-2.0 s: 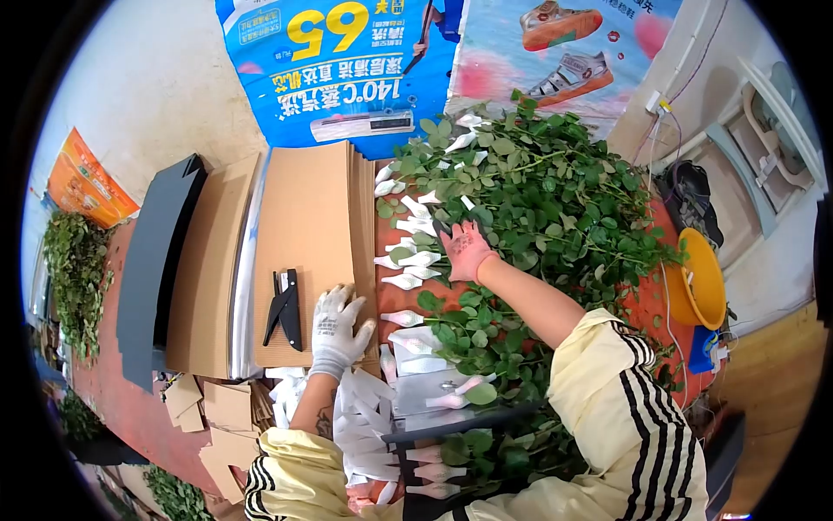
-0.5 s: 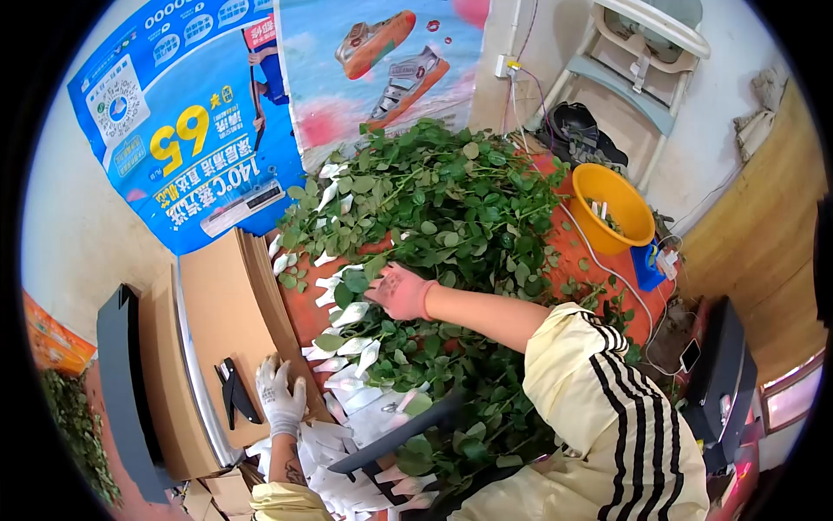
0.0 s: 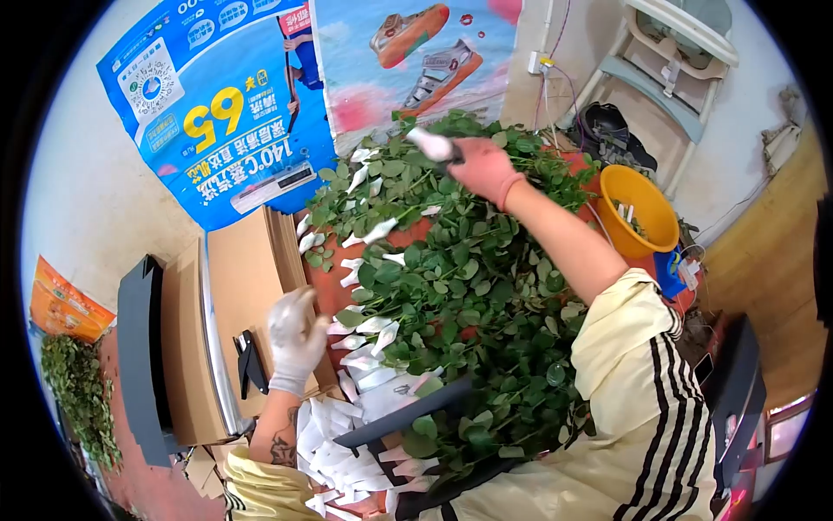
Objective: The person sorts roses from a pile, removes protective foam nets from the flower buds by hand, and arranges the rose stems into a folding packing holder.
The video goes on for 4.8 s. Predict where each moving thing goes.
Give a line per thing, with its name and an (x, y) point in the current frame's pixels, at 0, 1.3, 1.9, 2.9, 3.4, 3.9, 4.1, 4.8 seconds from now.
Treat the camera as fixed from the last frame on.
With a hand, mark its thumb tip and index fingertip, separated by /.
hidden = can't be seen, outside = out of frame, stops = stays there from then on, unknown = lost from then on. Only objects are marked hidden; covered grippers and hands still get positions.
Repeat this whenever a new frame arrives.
pink rose with leafy stem: (479, 176) (632, 60) (643, 11) (562, 339) (514, 413) (503, 406) (484, 401) (484, 401)
white foam net: (431, 143) (753, 42) hidden hidden (424, 420) (401, 432) stops
leafy rose with netted bud: hidden (537, 141) (424, 268) (377, 293) stops
left hand: (324, 323)/(310, 297) (348, 372)/(340, 339) (461, 311)/(395, 245) unknown
right hand: (447, 166)/(450, 152) (698, 32)/(696, 29) unknown

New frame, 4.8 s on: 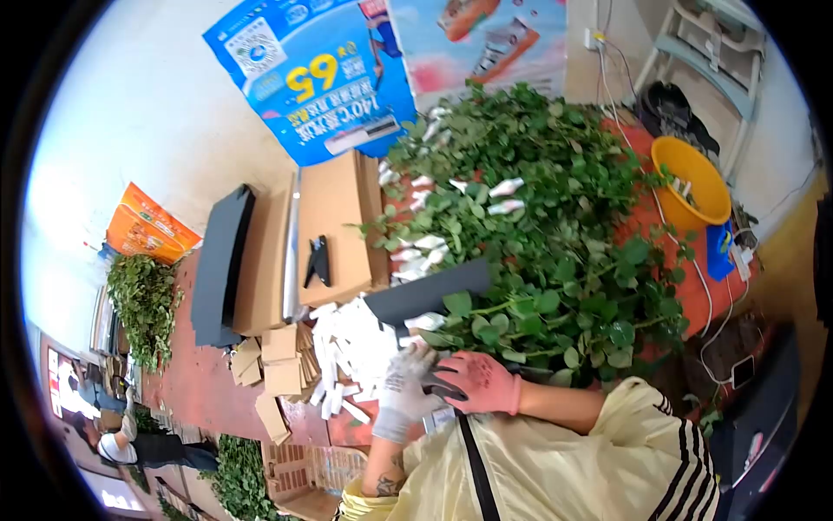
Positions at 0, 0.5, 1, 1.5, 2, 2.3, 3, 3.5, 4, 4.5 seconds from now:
left hand: (441, 394)/(432, 353) (436, 395)/(426, 367) (416, 405)/(415, 387) (411, 380)/(409, 376) (361, 382)/(359, 367) (432, 400)/(430, 370) (410, 362)/(408, 356) (404, 361)/(397, 360) (414, 362)/(413, 352) (407, 364)/(402, 362)
right hand: (447, 400)/(436, 374) (443, 389)/(439, 365) (453, 369)/(445, 361) (460, 376)/(445, 356) (461, 364)/(454, 359) (455, 371)/(444, 352) (458, 354)/(441, 342) (455, 347)/(450, 343) stops

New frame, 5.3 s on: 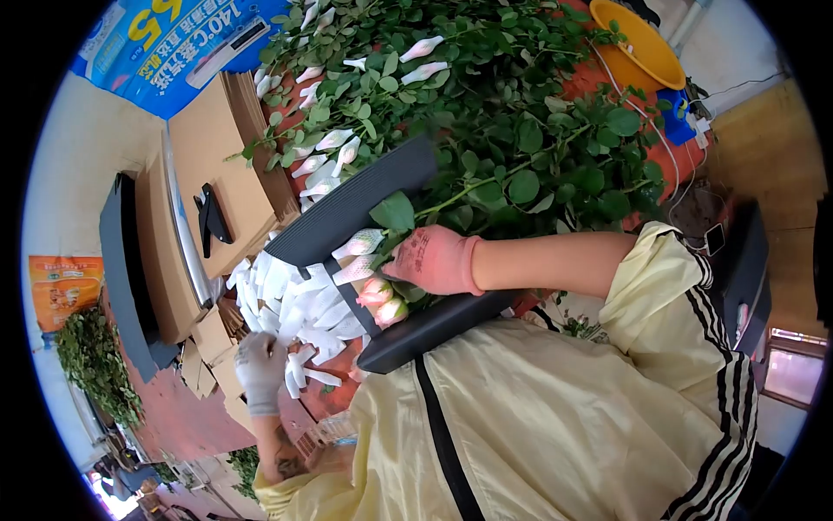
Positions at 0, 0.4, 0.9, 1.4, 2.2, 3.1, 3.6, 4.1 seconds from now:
left hand: (287, 343)/(283, 342) (347, 300)/(348, 298) (358, 288)/(353, 290) (352, 296)/(344, 301) (428, 342)/(414, 341) (424, 345)/(384, 309) (426, 338)/(388, 311) (363, 313)/(353, 302)
right hand: (414, 268)/(399, 266) (415, 276)/(392, 269) (421, 280)/(392, 267) (422, 282)/(395, 270) (426, 272)/(394, 265) (409, 279)/(386, 255) (407, 276)/(380, 251) (404, 281)/(381, 261)

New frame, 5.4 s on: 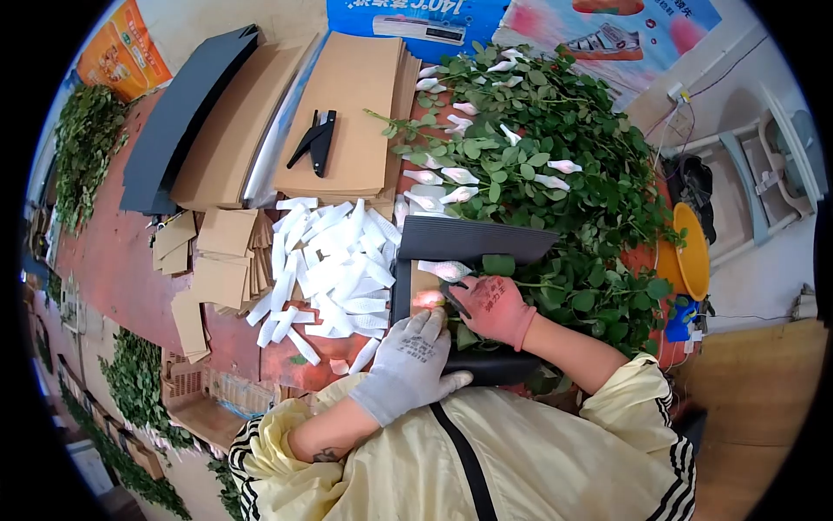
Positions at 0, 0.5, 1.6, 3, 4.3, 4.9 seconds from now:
pink rose with leafy stem: (527, 285) (527, 285) (516, 286) (513, 298) hidden hidden
leafy rose with netted bud: (544, 164) (544, 164) (544, 164) (544, 164) (576, 155) (590, 125)
left hand: (462, 370)/(441, 326) (429, 305)/(421, 299) (458, 343)/(439, 308) (455, 352)/(447, 302) (465, 338)/(460, 290) (467, 339)/(462, 291)
right hand: (464, 314)/(455, 292) (463, 315)/(454, 295) (473, 292)/(470, 268) (468, 288)/(461, 279) (591, 161)/(592, 156) (594, 144)/(595, 143)

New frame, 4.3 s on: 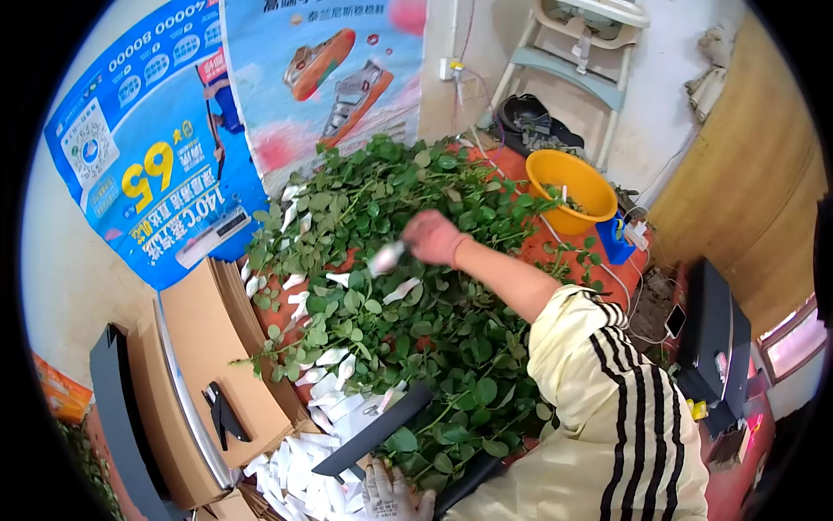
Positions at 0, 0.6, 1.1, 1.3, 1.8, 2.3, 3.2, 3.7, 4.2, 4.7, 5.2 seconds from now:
leafy rose with netted bud: (397, 251) (384, 215) (398, 216) (519, 109) (534, 146) (593, 110) hidden hidden hidden hidden hidden
leafy rose with netted bud: (332, 332) (332, 332) (332, 332) (332, 332) (332, 332) (332, 332) (332, 332) (309, 334) (244, 390) (108, 278) (95, 217)
pink rose with leafy stem: hidden hidden hidden hidden hidden hidden (370, 245) (425, 219) (473, 205) (566, 76) (629, 113)
white foam net: hidden hidden hidden hidden hidden hidden hidden (372, 206) (410, 177) outside outside
left hand: (430, 491)/(397, 466) (432, 491)/(399, 464) (433, 491)/(398, 465) (432, 492)/(396, 467) outside/(368, 502) (362, 328)/(353, 304) (286, 375)/(267, 338) (227, 377)/(227, 363) (174, 442)/(179, 441) (136, 418)/(133, 407) (183, 371)/(180, 339)
right hand: (413, 241)/(412, 233) (402, 228)/(404, 222) (416, 219)/(418, 213) (522, 120)/(525, 117) (519, 137)/(519, 129) (610, 95)/(597, 93) (354, 252)/(352, 248) (409, 218)/(403, 214) (448, 189)/(442, 181) (577, 21)/outside (680, 34)/outside

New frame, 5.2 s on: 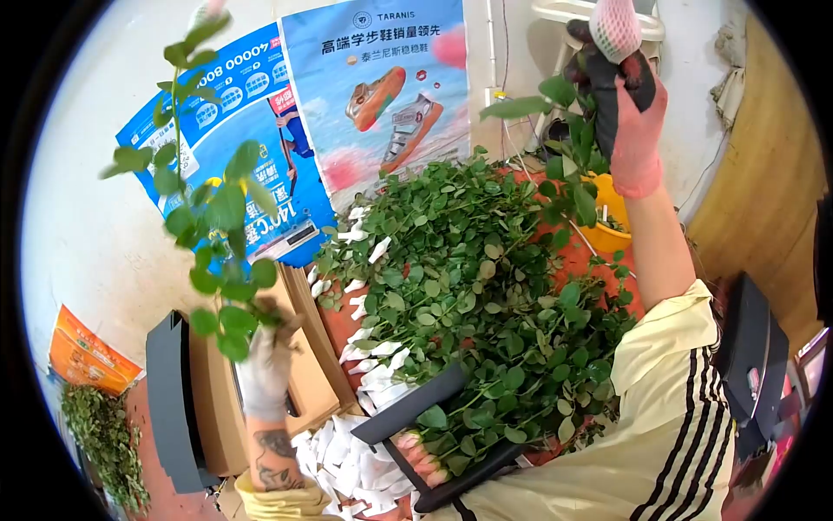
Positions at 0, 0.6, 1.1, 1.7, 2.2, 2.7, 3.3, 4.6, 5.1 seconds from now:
pink rose with leafy stem: (579, 137) (686, 204) (516, 383) (476, 396) (462, 410) (461, 409) (491, 442) (475, 401) (455, 408)
white foam net: (614, 26) (491, 338) (427, 433) (413, 427) (398, 442) (399, 437) (436, 478) hidden hidden
left hand: (268, 320)/(268, 300) (404, 333)/(407, 325) (451, 466)/(426, 434) (446, 469)/(420, 446) (449, 471)/(426, 452) (447, 471)/(424, 453) (423, 493)/(414, 485) (454, 466)/(423, 442) (463, 466)/(431, 450)
right hand: (611, 62)/(596, 33) (748, 119)/(738, 81) (455, 424)/(446, 413) (454, 418)/(441, 411) (430, 433)/(418, 429) (430, 437)/(415, 434) (480, 450)/(458, 443) (445, 419)/(439, 413) (430, 434)/(414, 433)

